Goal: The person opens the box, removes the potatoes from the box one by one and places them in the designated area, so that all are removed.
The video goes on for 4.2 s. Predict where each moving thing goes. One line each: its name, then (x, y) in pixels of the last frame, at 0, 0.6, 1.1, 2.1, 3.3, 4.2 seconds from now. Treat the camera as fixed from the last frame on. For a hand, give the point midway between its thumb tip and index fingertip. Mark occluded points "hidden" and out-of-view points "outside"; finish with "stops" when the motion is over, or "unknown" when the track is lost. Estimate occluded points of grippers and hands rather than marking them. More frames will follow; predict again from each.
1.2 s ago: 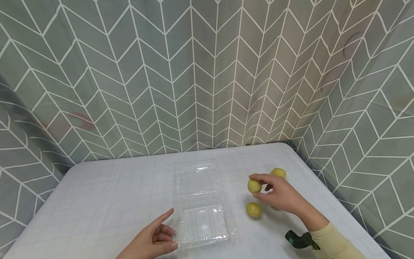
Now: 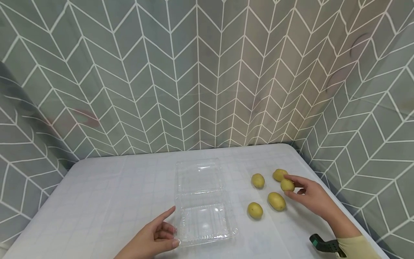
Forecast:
small yellow potato: (287, 186) (294, 191) stops
right hand: (285, 185) (291, 190) (293, 195) stops

